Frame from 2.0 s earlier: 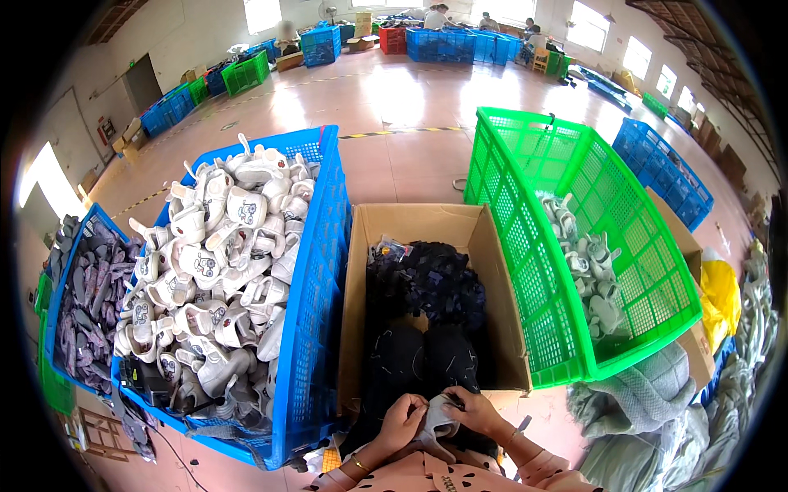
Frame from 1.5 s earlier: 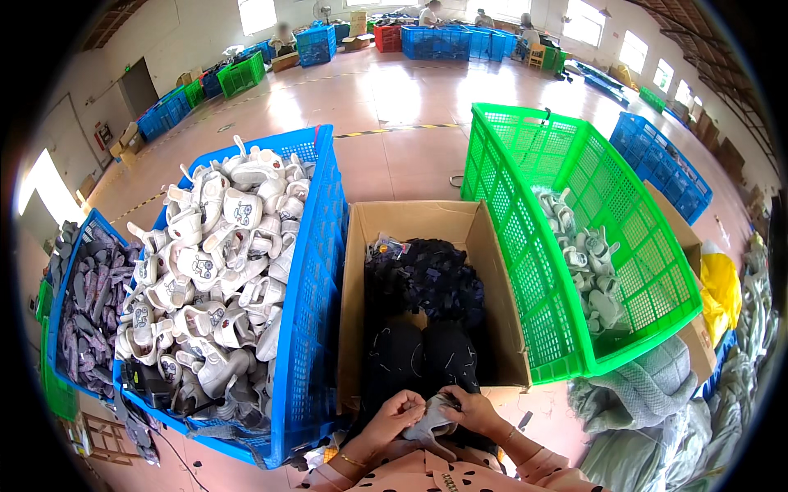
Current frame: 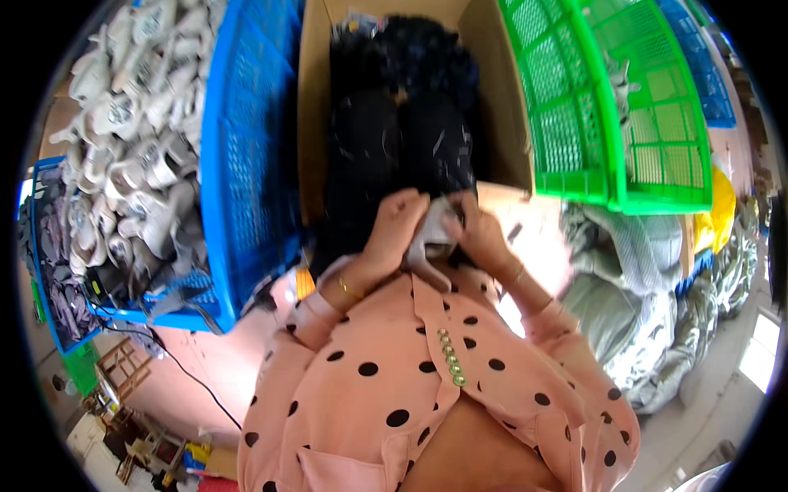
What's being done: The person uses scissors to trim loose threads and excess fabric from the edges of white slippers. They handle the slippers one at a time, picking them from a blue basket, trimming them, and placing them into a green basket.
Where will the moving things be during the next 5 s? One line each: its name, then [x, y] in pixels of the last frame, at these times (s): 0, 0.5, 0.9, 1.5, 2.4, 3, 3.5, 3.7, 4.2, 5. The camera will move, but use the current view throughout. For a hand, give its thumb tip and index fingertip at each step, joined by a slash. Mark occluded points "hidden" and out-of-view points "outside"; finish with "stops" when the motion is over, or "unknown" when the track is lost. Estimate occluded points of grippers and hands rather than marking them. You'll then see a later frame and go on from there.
white slipper with cartoon print and strap: [431, 240] [426, 238] [423, 239] [415, 228] [421, 262] [420, 251] [423, 252] [423, 253] [424, 252] [416, 240]
small metal scissors: [454, 212] [442, 206] [435, 201] [432, 171] [450, 199] [450, 196] [439, 203] [440, 205] [459, 174] [463, 198]
left hand: [428, 202]/[417, 219] [421, 193]/[412, 217] [409, 192]/[410, 204] [395, 245]/[395, 228] [415, 223]/[412, 216] [414, 218]/[416, 211] [416, 216]/[418, 209] [417, 219]/[419, 210] [406, 204]/[412, 200] [409, 192]/[410, 194]
right hand: [442, 220]/[454, 198] [443, 215]/[470, 203] [436, 211]/[462, 199] [424, 182]/[450, 177] [430, 213]/[426, 212] [435, 208]/[450, 192] [435, 215]/[464, 206] [436, 216]/[466, 208] [441, 187]/[436, 195] [448, 211]/[475, 198]

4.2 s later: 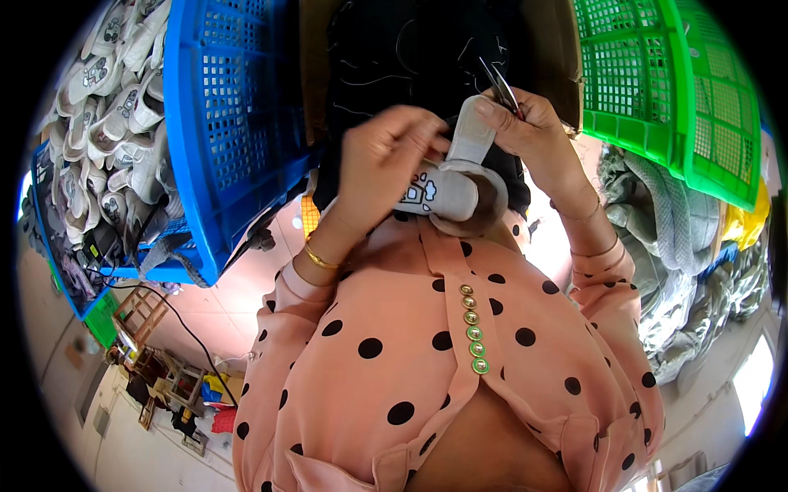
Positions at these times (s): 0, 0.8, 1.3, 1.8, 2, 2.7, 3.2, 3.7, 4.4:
white slipper with cartoon print and strap: [451, 187] [441, 171] [441, 180] [438, 188] [441, 187] stops
small metal scissors: [504, 92] [507, 124] [494, 128] [485, 133] [498, 128] [484, 132] [492, 127] [482, 132] [482, 130]
left hand: [430, 123]/[438, 119] [434, 108]/[435, 111] [434, 120]/[431, 121] [428, 123]/[427, 133] [424, 122]/[420, 130] [427, 123]/[426, 131] [426, 121]/[425, 129] [429, 123]/[427, 131] [442, 132]/[443, 138]
right hand: [478, 106]/[470, 115] [486, 138]/[522, 126] [478, 138]/[518, 131] [466, 147]/[489, 137] [478, 145]/[515, 135] [471, 148]/[510, 141] [473, 143]/[506, 140] [470, 149]/[509, 141] [458, 136]/[478, 108]

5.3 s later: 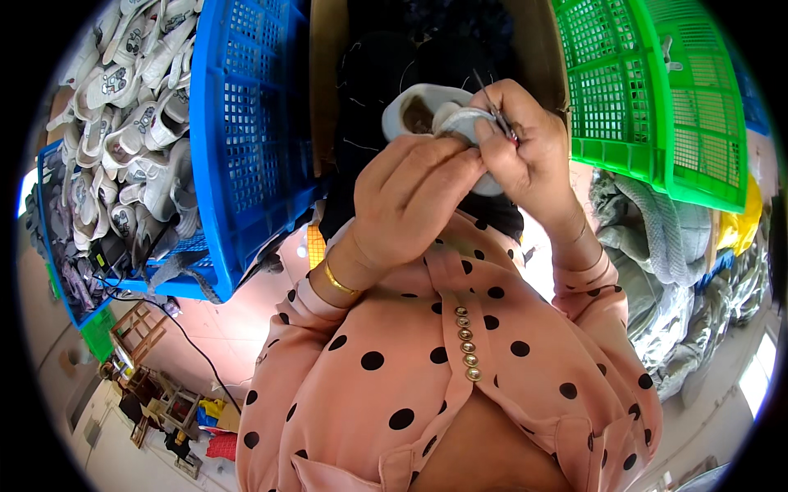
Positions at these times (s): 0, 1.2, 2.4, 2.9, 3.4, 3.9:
white slipper with cartoon print and strap: [441, 121] [463, 194] [445, 184] [450, 179] [435, 165] [444, 133]
small metal scissors: [497, 114] [492, 162] [479, 138] [476, 97] [475, 113] [518, 102]
left hand: [470, 164]/[475, 148] [449, 158]/[448, 162] [330, 105]/[327, 88] [436, 173]/[430, 165] [413, 142]/[413, 138] [423, 171]/[427, 151]
right hand: [472, 128]/[479, 110] [485, 178]/[523, 168] [462, 155]/[461, 164] [461, 117]/[457, 127] [466, 133]/[473, 122] [500, 112]/[486, 109]

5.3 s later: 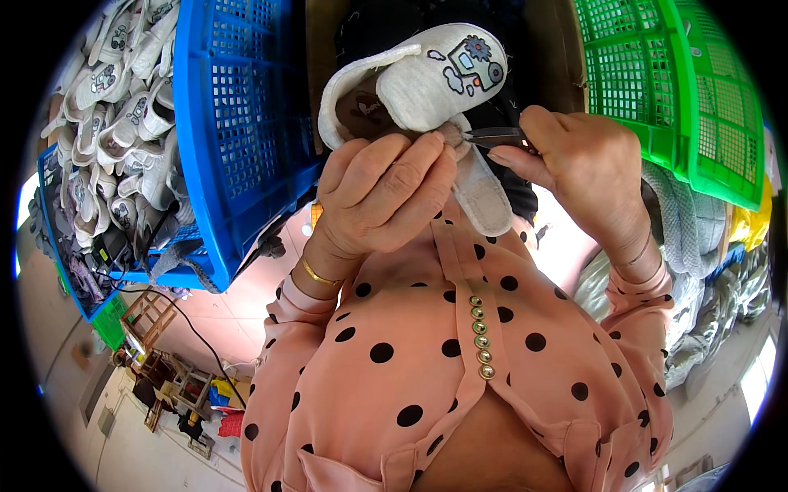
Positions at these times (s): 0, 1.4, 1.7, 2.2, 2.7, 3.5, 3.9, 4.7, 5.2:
white slipper with cartoon print and strap: [416, 96] [458, 146] [468, 147] [454, 177] [447, 226] [453, 228] [457, 224] stops
small metal scissors: [499, 137] [515, 107] [519, 100] [505, 131] [490, 162] [491, 165] [485, 147] [490, 158] [481, 184]
left hand: [442, 163]/[447, 161] [448, 112]/[445, 107] [480, 140]/[480, 110] [446, 145]/[447, 134] [447, 187]/[450, 179] [447, 180]/[454, 175] [417, 157]/[420, 167] [449, 200]/[448, 191] [458, 204]/[450, 192]
right hand: [502, 157]/[550, 148] [507, 151]/[492, 141] [516, 140]/[504, 128] [479, 141]/[489, 126] [465, 182]/[465, 175] [460, 189]/[460, 179] [463, 174]/[453, 175] [471, 179]/[484, 156] [482, 201]/[515, 184]

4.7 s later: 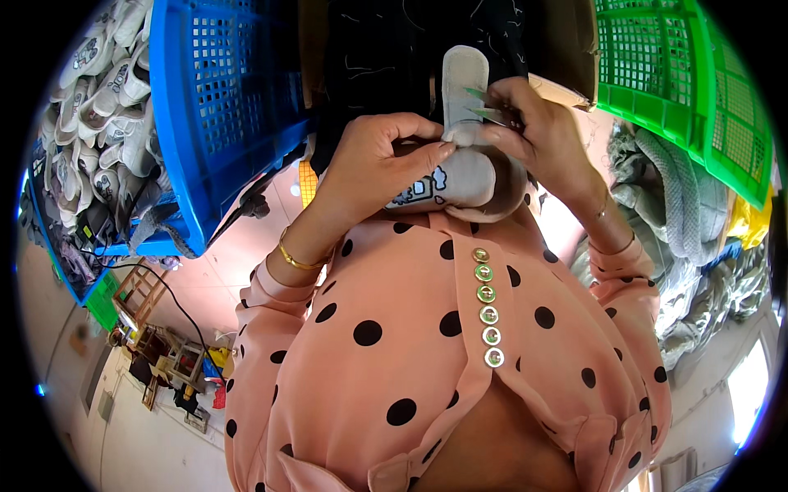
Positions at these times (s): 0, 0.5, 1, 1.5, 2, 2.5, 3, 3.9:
white slipper with cartoon print and strap: [458, 172] [462, 177] [462, 177] [460, 158] [451, 160] [453, 160] [459, 152] [454, 144]
small metal scissors: [496, 109] [486, 136] [499, 122] [516, 113] [512, 103] [524, 76] [526, 67] [531, 67]
left hand: [449, 151]/[448, 143] [460, 157]/[450, 144] [454, 158]/[451, 143] [455, 104]/[461, 100] [459, 91]/[465, 85] [458, 121]/[463, 117] [453, 108]/[462, 101] [458, 96]/[462, 89]
right hand: [475, 130]/[489, 108] [486, 155]/[523, 138] [494, 139]/[526, 126] [479, 130]/[469, 110] [482, 117]/[463, 104] [499, 87]/[483, 96] [499, 80]/[489, 91] [511, 87]/[523, 72]

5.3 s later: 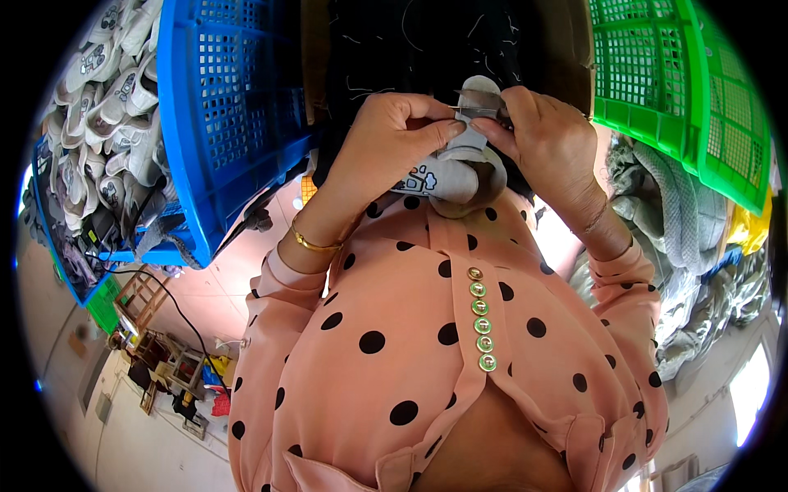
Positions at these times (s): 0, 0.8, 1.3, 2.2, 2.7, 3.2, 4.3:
white slipper with cartoon print and strap: [451, 172] [449, 167] [450, 169] [451, 169] [444, 139] [454, 120] [448, 188]
small metal scissors: [488, 108] [488, 113] [485, 115] [508, 89] [526, 60] [556, 72] [482, 137]
left hand: [457, 128]/[457, 121] [453, 123]/[456, 111] [455, 125]/[454, 117] [462, 127]/[464, 115] [377, 78]/[355, 38] [440, 170]/[417, 133] [428, 168]/[435, 157]
right hand: [476, 126]/[520, 119] [486, 131]/[531, 126] [487, 133]/[528, 126] [495, 100]/[496, 107] [504, 73]/[508, 99] [533, 72]/[537, 98] [462, 154]/[466, 140]

